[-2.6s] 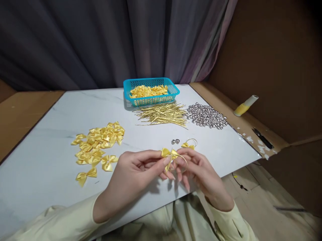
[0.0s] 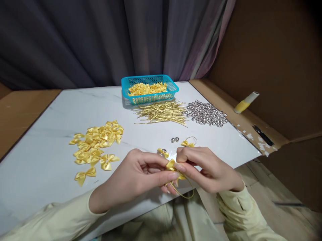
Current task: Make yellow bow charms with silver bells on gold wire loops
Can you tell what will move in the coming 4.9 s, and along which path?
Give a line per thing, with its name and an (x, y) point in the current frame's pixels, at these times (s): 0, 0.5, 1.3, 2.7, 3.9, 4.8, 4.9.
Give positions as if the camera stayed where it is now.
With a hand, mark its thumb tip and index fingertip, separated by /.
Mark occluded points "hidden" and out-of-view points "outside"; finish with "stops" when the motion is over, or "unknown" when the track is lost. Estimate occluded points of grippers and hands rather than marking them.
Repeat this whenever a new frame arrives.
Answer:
yellow bow charm with bell and gold loop: (174, 171) (174, 169) (174, 171) (176, 180) (176, 181) (181, 184) (181, 182)
left hand: (178, 177)/(183, 179) (179, 176)/(182, 179) (178, 176)/(181, 179) (180, 184)/(177, 194) (180, 185)/(178, 192) (182, 188)/(184, 195) (181, 184)/(184, 191)
right hand: (177, 169)/(186, 178) (176, 166)/(184, 175) (176, 166)/(184, 175) (199, 116)/(203, 124) (194, 174)/(186, 164) (200, 161)/(202, 170) (200, 161)/(203, 170)

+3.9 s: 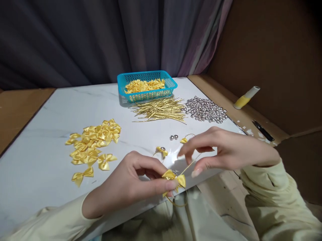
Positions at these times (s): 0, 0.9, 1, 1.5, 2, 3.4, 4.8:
yellow bow charm with bell and gold loop: (174, 181) (179, 185) (179, 182) (177, 178) hidden (167, 162) (168, 174)
left hand: (179, 185)/(177, 193) (181, 188)/(183, 195) (179, 184)/(183, 191) (176, 174)/(181, 190) unknown
right hand: (193, 174)/(184, 163) (199, 160)/(201, 169) (199, 161)/(202, 170) (198, 158)/(197, 166) (199, 188)/(194, 199) (180, 159)/(174, 162) (178, 168)/(172, 169)

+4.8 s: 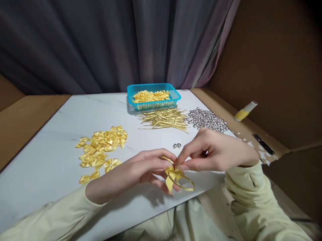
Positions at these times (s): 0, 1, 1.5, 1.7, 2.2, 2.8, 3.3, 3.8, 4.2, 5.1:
yellow bow charm with bell and gold loop: (175, 177) (171, 172) (175, 163) (178, 156) (177, 162) (176, 161) (175, 160) (175, 159) stops
black thread snips: (264, 145) (264, 145) (264, 145) (257, 134) (258, 134) (204, 177) (188, 166) (186, 164) (185, 161) (183, 157)
left hand: (171, 164)/(184, 166) (171, 176)/(174, 177) (162, 165)/(169, 166) (164, 163)/(174, 161) (152, 167)/(181, 164) (160, 168)/(172, 167) (160, 169)/(173, 165) (158, 166)/(173, 163) (161, 167)/(172, 163) (167, 161)/(169, 160)
right hand: (184, 171)/(178, 172) (189, 162)/(183, 162) (210, 164)/(197, 159) (244, 133)/(242, 130) (256, 136)/(259, 134) (197, 198)/(199, 189) (185, 178)/(186, 184) (182, 173)/(180, 180) (180, 168)/(179, 177) (178, 166)/(177, 174)

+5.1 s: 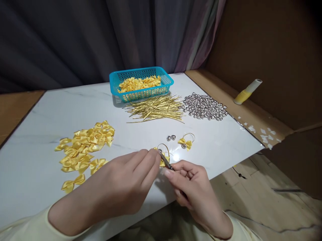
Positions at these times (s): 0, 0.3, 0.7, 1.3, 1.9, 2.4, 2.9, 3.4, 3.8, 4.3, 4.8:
yellow bow charm with bell and gold loop: (163, 158) (163, 158) (155, 155) (110, 195) (103, 207) (94, 190) (101, 196) (108, 196) (106, 199) (93, 217) (120, 185)
black thread snips: (168, 163) (168, 164) (200, 139) (207, 130) (206, 139) stops
left hand: (150, 166)/(157, 161) (150, 166)/(157, 160) (139, 165)/(150, 158) (103, 202)/(97, 210) (102, 205)/(105, 211) (78, 197)/(95, 178) (89, 206)/(100, 192) (100, 195)/(106, 191) (96, 192)/(105, 188) (68, 179)/(91, 182) (92, 170)/(110, 183)
right hand: (166, 169)/(167, 177) (165, 169)/(168, 177) (196, 132)/(186, 141) (204, 131)/(207, 132) (103, 211)/(102, 183) (103, 196)/(105, 176) (86, 219)/(107, 186) (98, 215)/(111, 194) (100, 213)/(112, 195) (122, 192)/(126, 178) (132, 192)/(118, 187)

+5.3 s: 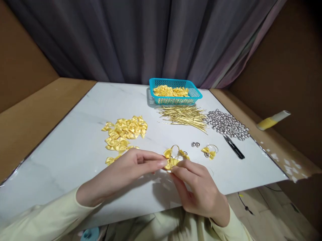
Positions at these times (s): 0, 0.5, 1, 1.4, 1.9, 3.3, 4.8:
yellow bow charm with bell and gold loop: (172, 159) (171, 160) (168, 167) (165, 173) (169, 170) (171, 170) (168, 173)
left hand: (167, 163)/(170, 167) (166, 164)/(166, 167) (163, 166)/(162, 171) (164, 167)/(165, 174) (161, 167)/(166, 163) (156, 173)/(165, 177) (158, 166)/(169, 170)
right hand: (178, 177)/(167, 176) (177, 181)/(164, 175) (183, 169)/(177, 152) (173, 179)/(165, 170) (176, 176)/(171, 169) (182, 175)/(175, 172) (179, 173)/(176, 163)

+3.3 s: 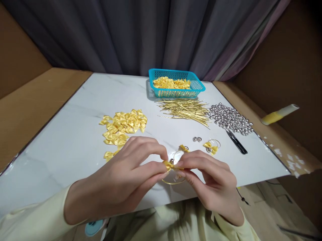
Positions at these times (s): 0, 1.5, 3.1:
left hand: (156, 169)/(165, 174) (158, 163)/(170, 166) (163, 171)/(171, 172)
right hand: (183, 172)/(177, 169) (180, 169)/(177, 159) (172, 168)/(171, 163)

